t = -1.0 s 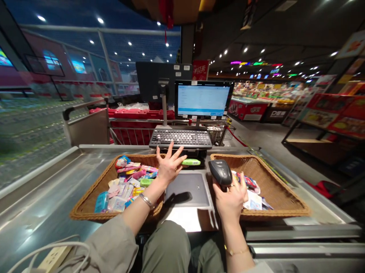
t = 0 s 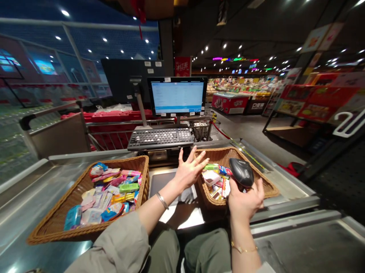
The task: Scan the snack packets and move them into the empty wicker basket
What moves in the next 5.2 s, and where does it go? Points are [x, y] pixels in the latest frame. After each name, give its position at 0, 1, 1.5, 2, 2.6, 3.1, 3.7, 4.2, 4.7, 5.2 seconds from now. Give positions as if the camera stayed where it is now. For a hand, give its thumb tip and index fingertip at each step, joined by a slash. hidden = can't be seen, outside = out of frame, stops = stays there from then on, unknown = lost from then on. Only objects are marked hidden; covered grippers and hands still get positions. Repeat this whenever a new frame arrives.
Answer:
black handheld barcode scanner: [241, 173] [220, 169] [191, 168] [175, 169] [173, 169] [179, 169] [180, 169] [173, 171] [172, 172] [170, 174]
slim yellow snack packet: [123, 198] [123, 198] [123, 198] [123, 198] [123, 198] [123, 198] [133, 178] [144, 168] [151, 167] [151, 164]
right hand: [231, 177]/[238, 180] [211, 176]/[219, 175] [184, 177]/[193, 172] [169, 176]/[178, 173] [167, 176]/[175, 174] [172, 177]/[180, 174] [173, 177]/[182, 173] [169, 180]/[175, 175] [170, 182]/[174, 175] [169, 183]/[172, 176]

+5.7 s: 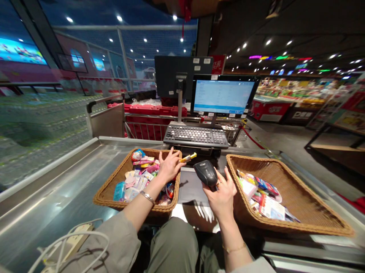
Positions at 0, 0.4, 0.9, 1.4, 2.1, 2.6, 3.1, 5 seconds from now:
black handheld barcode scanner: [206, 174] [206, 174] [205, 174] [204, 175] [224, 174] [251, 178] [276, 185] [239, 175]
slim yellow snack packet: [188, 158] [189, 159] [190, 159] [190, 159] [195, 161] [212, 159] [228, 162] hidden
left hand: [182, 162]/[182, 162] [184, 163]/[183, 163] [184, 164]/[184, 163] [184, 164]/[184, 163] [190, 165]/[189, 163] [206, 164]/[205, 162] [224, 167]/[222, 165] [196, 170]/[196, 161]
right hand: [205, 183]/[207, 178] [206, 184]/[207, 180] [205, 184]/[206, 180] [205, 185]/[206, 180] [222, 183]/[226, 176] [244, 185]/[250, 181] [265, 191]/[278, 188] [231, 183]/[238, 180]

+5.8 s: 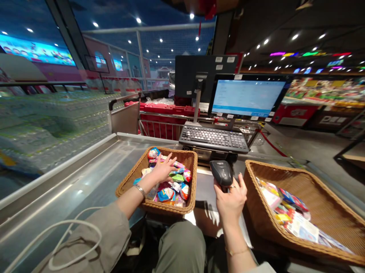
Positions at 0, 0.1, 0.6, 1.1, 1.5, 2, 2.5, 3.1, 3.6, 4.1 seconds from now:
black handheld barcode scanner: [221, 173] [220, 172] [218, 171] [221, 174] [220, 174] [217, 176] [215, 177] [216, 178] [215, 180] [222, 178]
green snack packet: [177, 177] [177, 177] [177, 177] [181, 166] [192, 160] [200, 161] [200, 161] [201, 162] [200, 162] [203, 163]
left hand: [172, 180]/[178, 171] [172, 183]/[178, 173] [173, 180]/[174, 178] [176, 167]/[178, 166] [187, 161]/[188, 159] [193, 163]/[196, 158] [192, 163]/[195, 158] [193, 164]/[196, 158] [193, 163]/[196, 158] [195, 165]/[198, 160]
right hand: [216, 181]/[220, 178] [215, 180]/[219, 177] [214, 179]/[218, 177] [218, 182]/[221, 179] [218, 183]/[221, 177] [216, 186]/[218, 183] [215, 187]/[217, 185] [216, 188]/[217, 185] [217, 190]/[216, 187] [222, 188]/[223, 186]

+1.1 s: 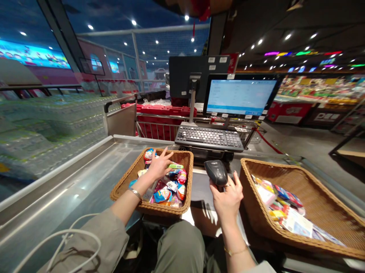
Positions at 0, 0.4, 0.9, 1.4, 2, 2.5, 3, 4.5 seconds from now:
black handheld barcode scanner: [216, 173] [215, 173] [212, 175] [211, 176] [211, 177] [210, 179] [217, 177] [305, 195]
green snack packet: [176, 166] [187, 160] [194, 161] [194, 160] [195, 162] [195, 161] [197, 163] [253, 173]
left hand: [172, 168]/[174, 166] [183, 162]/[184, 159] [189, 163]/[192, 158] [188, 163]/[190, 158] [189, 164]/[191, 158] [189, 163]/[191, 158] [191, 165]/[194, 160] [240, 172]/[245, 167]
right hand: [213, 181]/[216, 178] [212, 183]/[216, 176] [211, 185]/[214, 182] [210, 186]/[212, 184] [211, 187]/[213, 184] [212, 189]/[211, 186] [216, 187]/[218, 185] [294, 202]/[306, 202]

